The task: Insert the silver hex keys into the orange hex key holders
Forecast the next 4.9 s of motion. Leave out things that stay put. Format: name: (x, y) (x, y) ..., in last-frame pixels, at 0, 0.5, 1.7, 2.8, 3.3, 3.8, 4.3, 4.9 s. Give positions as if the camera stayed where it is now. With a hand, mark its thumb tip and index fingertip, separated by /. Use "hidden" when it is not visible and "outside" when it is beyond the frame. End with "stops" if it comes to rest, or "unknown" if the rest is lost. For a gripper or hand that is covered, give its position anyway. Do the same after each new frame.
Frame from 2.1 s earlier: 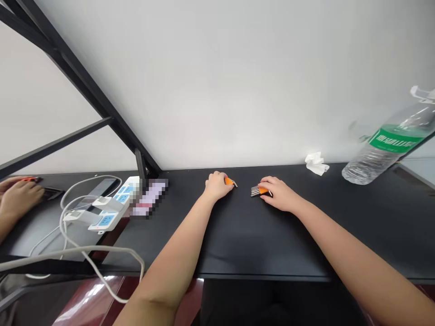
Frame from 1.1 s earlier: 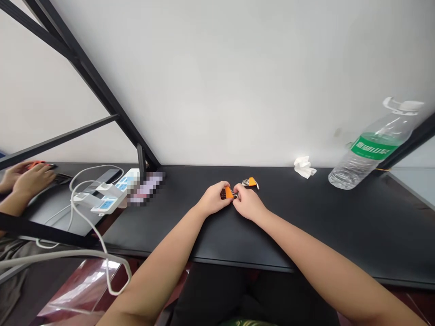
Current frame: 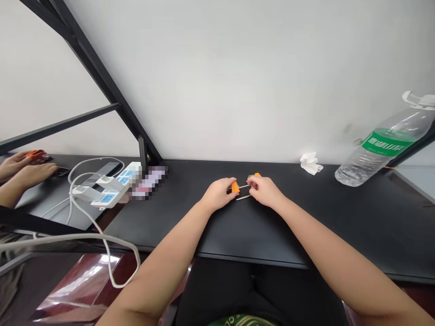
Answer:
silver hex key: (244, 187) (244, 194) (242, 198) stops
small silver hex key: hidden hidden hidden hidden hidden hidden (246, 184) (245, 194)
right hand: (254, 190)/(250, 189) (253, 197)/(252, 198) (249, 190)/(248, 192) (247, 188)/(246, 187) (256, 186)/(253, 185) (250, 191)/(246, 191) (251, 189)/(248, 186) (254, 195)/(250, 198)

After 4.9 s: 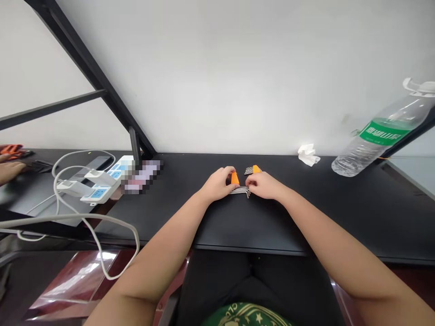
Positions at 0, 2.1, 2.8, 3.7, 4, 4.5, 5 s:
large silver hex key: (239, 193) (239, 193) (239, 193) (243, 176) (244, 177) (244, 182) (242, 185)
right hand: (252, 188)/(248, 190) (267, 227)/(262, 213) (246, 195)/(245, 199) (254, 175)/(248, 178) (254, 175)/(248, 178) (249, 181)/(243, 182) (241, 186)/(241, 182)

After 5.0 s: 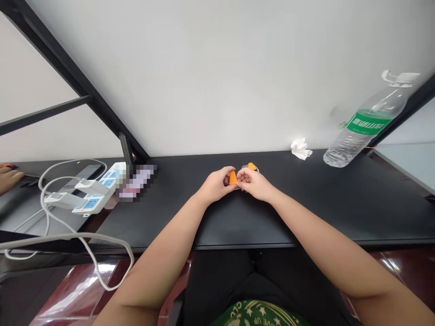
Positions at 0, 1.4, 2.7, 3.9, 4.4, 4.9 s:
silver hex key: hidden (239, 188) (239, 190) (241, 178) hidden hidden
left hand: (238, 186)/(235, 172) (232, 181)/(232, 170) (234, 182)/(233, 169) (239, 186)/(238, 174) (233, 181)/(232, 166) (229, 181)/(230, 166)
right hand: (238, 184)/(238, 181) (248, 173)/(244, 177) (248, 192)/(248, 191) (240, 179)/(239, 179) (248, 182)/(248, 184) (249, 185)/(248, 188)

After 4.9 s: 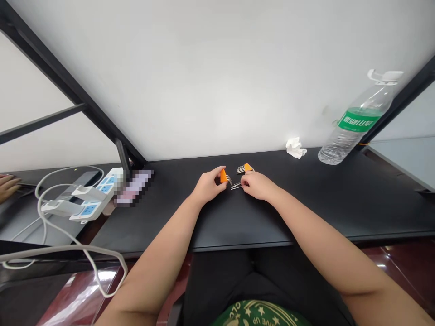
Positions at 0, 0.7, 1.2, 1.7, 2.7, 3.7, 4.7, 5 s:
orange hex key holder: (224, 177) (226, 179) (227, 182) (232, 183) (226, 179) (227, 181) (228, 184) (228, 185)
silver hex key: (237, 187) (235, 178) (235, 179) (236, 180) hidden hidden hidden hidden
left hand: (225, 183)/(226, 168) (228, 185)/(229, 173) (230, 187)/(232, 174) (233, 190)/(236, 175) (229, 186)/(227, 173) (229, 188)/(228, 174) (231, 190)/(231, 179) (230, 191)/(231, 179)
right hand: (246, 186)/(245, 189) (244, 179)/(243, 182) (243, 177)/(240, 183) (237, 176)/(234, 178) (245, 184)/(242, 185) (245, 185)/(244, 186) (242, 178)/(239, 183) (240, 180)/(237, 185)

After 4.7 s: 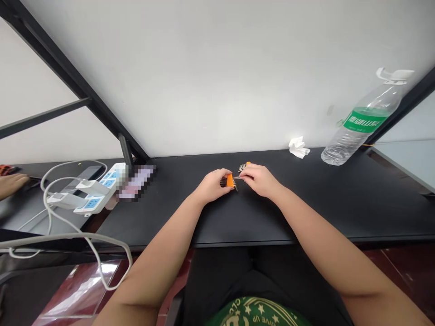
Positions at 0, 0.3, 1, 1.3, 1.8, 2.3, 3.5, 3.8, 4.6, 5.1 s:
small silver hex key: hidden hidden hidden hidden hidden (245, 188) (238, 172) (237, 176) (238, 178) (239, 172)
right hand: (243, 176)/(241, 181) (242, 178)/(239, 183) (240, 179)/(239, 182) (239, 176)/(241, 176) (242, 175)/(244, 179) (251, 183)/(250, 185) (246, 179)/(246, 180) (245, 177)/(245, 182) (242, 177)/(239, 181) (243, 167)/(244, 171)

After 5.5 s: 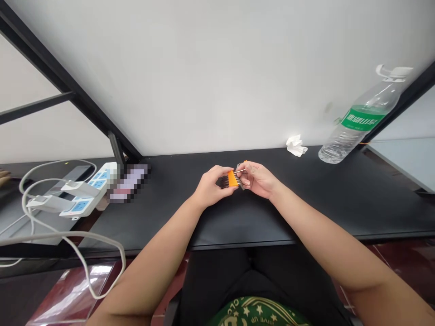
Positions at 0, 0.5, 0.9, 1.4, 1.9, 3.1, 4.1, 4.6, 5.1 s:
orange hex key holder: (232, 179) (235, 183) (233, 179) (230, 179) (231, 180) (229, 181) (215, 169) stops
orange hex key holder: (247, 164) (247, 164) (247, 164) (247, 164) (247, 164) (248, 165) (232, 183) (230, 180) (230, 180)
right hand: (246, 165)/(240, 171) (234, 170)/(238, 179) (234, 168)/(239, 181) (244, 179)/(244, 181) (247, 181)/(246, 181) (246, 168)/(245, 169) (236, 187)/(240, 187) (237, 182)/(232, 182) (239, 181)/(233, 182)

